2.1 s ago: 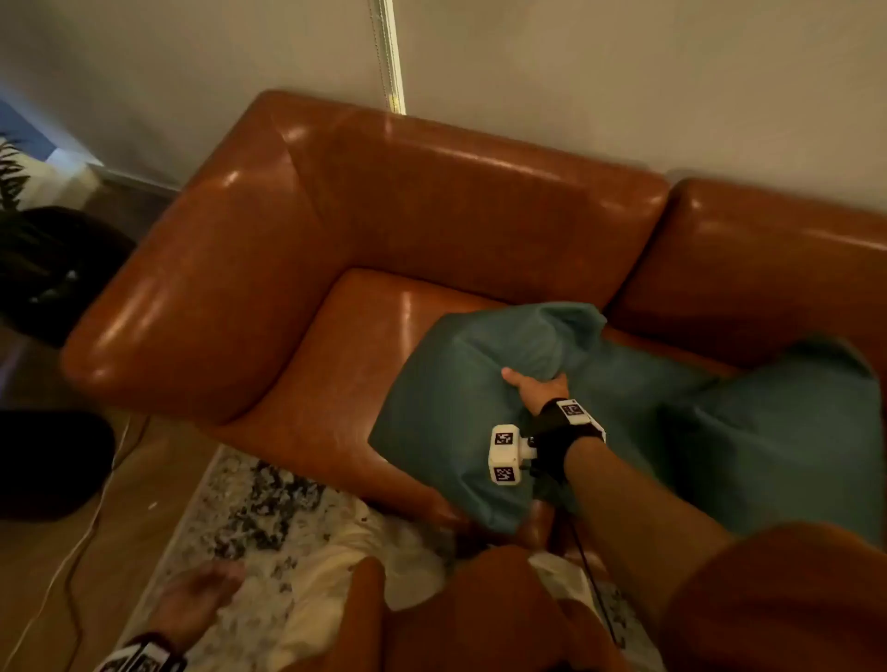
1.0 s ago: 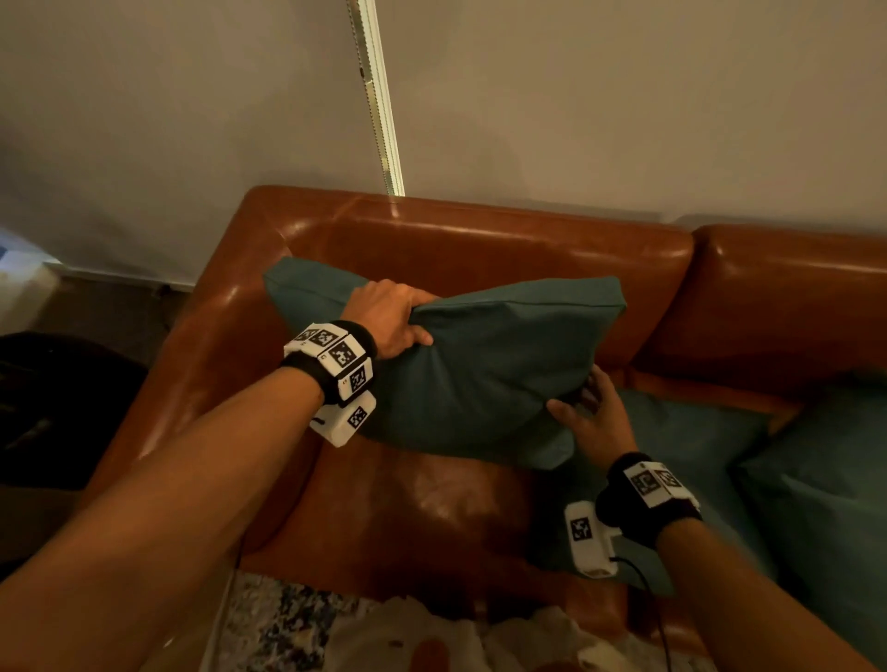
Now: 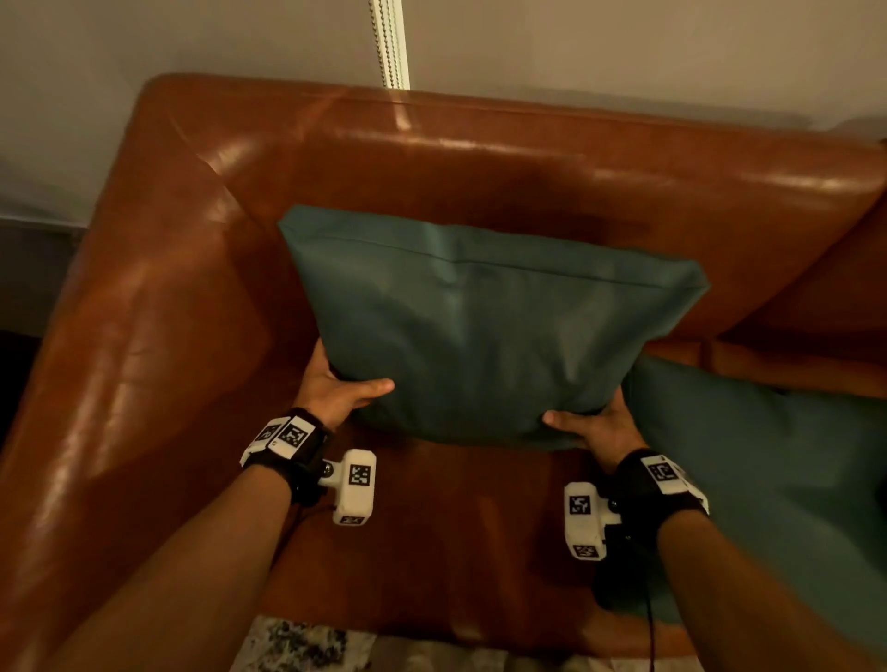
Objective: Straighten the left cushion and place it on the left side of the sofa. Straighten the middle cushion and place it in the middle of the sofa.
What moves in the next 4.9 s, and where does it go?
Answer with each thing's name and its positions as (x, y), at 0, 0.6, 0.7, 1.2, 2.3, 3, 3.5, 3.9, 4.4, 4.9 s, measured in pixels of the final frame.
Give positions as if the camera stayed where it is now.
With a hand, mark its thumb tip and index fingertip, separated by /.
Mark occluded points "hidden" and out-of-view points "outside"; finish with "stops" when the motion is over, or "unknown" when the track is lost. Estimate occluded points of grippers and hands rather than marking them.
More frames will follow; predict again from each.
teal cushion: (482, 330) (468, 318) (467, 315) (448, 317) (376, 322) stops
teal cushion: (776, 485) (776, 485) (776, 485) (762, 495) (864, 471) outside outside outside outside outside
left hand: (391, 390)/(354, 333) (378, 378)/(340, 320) (378, 376)/(338, 317) (383, 404)/(345, 364) outside/(827, 438) outside outside (847, 482)/(777, 380) (871, 388)/(762, 308) (876, 367)/(795, 304)
right hand: (538, 419)/(582, 362) (521, 404)/(567, 350) (525, 401)/(570, 352) (616, 491)/(673, 443) outside outside outside outside outside outside

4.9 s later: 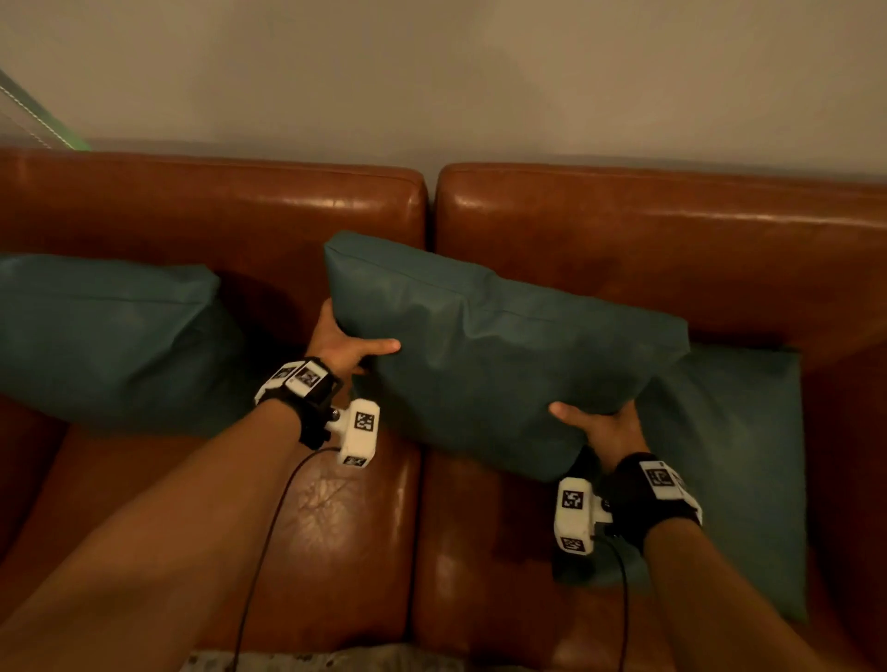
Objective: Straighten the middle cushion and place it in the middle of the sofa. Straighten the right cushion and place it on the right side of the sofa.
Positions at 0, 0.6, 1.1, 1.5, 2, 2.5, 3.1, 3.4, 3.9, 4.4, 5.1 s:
teal cushion: (499, 360) (445, 342) (423, 338) (413, 334) (386, 334) stops
teal cushion: (721, 457) (721, 457) (721, 457) (721, 457) (709, 457) (732, 420) (669, 407) (641, 397) (629, 386) (712, 354) (710, 362)
left hand: (396, 348)/(354, 302) (366, 390)/(319, 342) (356, 381)/(311, 345) (357, 383)/(312, 353) (533, 515)/(512, 493) (719, 550)/(621, 456) (558, 435)/(499, 407) (631, 478)/(544, 441) (627, 484)/(563, 455) (644, 416)/(588, 370) (662, 410)/(597, 364)
right hand: (546, 405)/(591, 370) (498, 408)/(546, 357) (478, 393)/(519, 349) (520, 420)/(567, 363) (693, 445)/(693, 446) (797, 438)/(825, 452) (769, 369)/(805, 320) (739, 402)/(739, 326) (721, 422)/(730, 348) (784, 430)/(814, 375) (781, 407)/(795, 385)

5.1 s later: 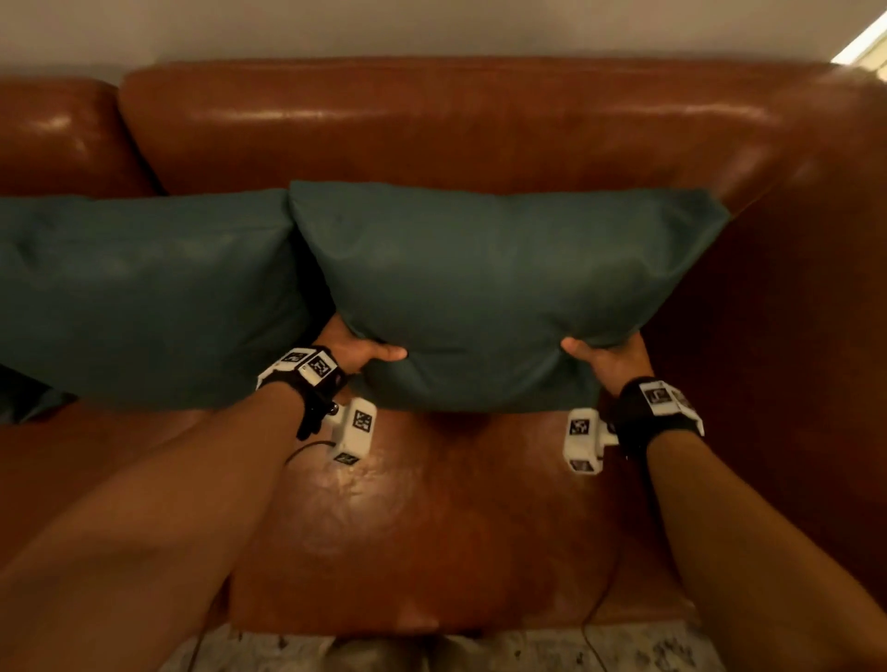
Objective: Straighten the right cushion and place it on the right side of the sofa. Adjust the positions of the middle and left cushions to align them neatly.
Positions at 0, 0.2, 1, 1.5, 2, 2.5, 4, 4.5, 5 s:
teal cushion: (146, 298) (146, 298) (146, 298) (146, 298) (146, 298) (146, 298) (146, 298) (156, 283) (171, 288)
teal cushion: (496, 294) (492, 291) (510, 294) (529, 292) (532, 278) (528, 271) (556, 294) stops
left hand: (413, 353)/(375, 307) (408, 350)/(361, 303) (434, 349)/(392, 314) (487, 352)/(408, 309) (491, 322)/(394, 286) (497, 305)/(433, 340) (60, 392)/(65, 403) (47, 343)/(27, 333) (56, 337)/(43, 328)
right hand: (557, 338)/(595, 312) (561, 345)/(619, 313) (601, 351)/(635, 299) (618, 345)/(662, 297) (613, 321)/(672, 278) (617, 316)/(660, 342) (241, 396)/(314, 361) (210, 365)/(290, 304) (219, 351)/(310, 302)

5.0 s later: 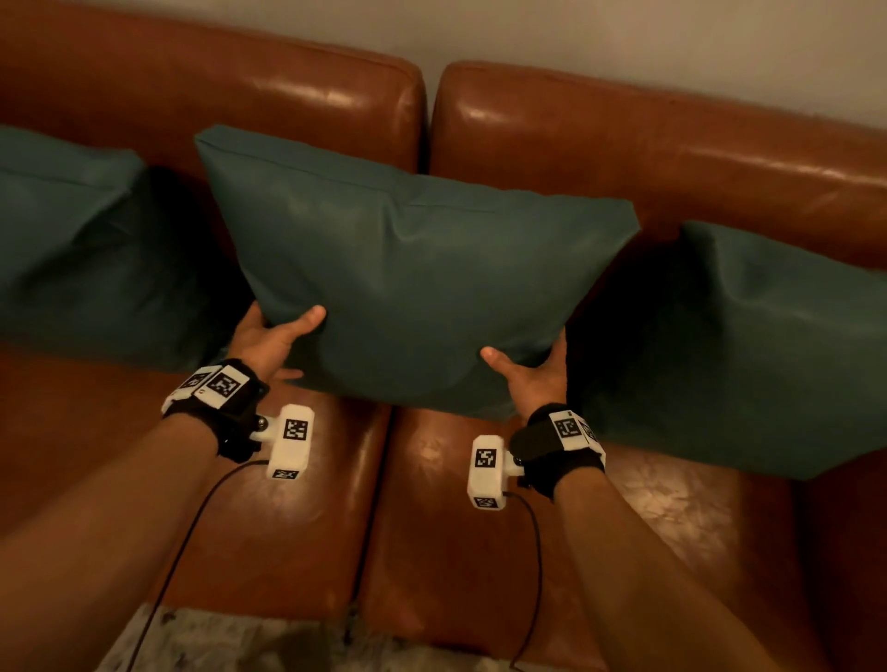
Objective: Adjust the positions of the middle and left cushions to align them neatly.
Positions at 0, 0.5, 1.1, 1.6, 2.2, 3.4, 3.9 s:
teal cushion: (90, 256) (90, 256) (90, 256) (90, 256) (89, 217) (73, 218) (53, 222)
teal cushion: (409, 274) (415, 269) (434, 284) stops
left hand: (320, 304)/(286, 290) (338, 286)/(321, 300) (280, 350)/(281, 346) outside outside outside outside
right hand: (478, 350)/(548, 316) (478, 330)/(487, 357) (385, 425)/(414, 433) (81, 379)/(185, 332) (74, 275)/(210, 270) (13, 242)/(152, 231) outside/(140, 236)

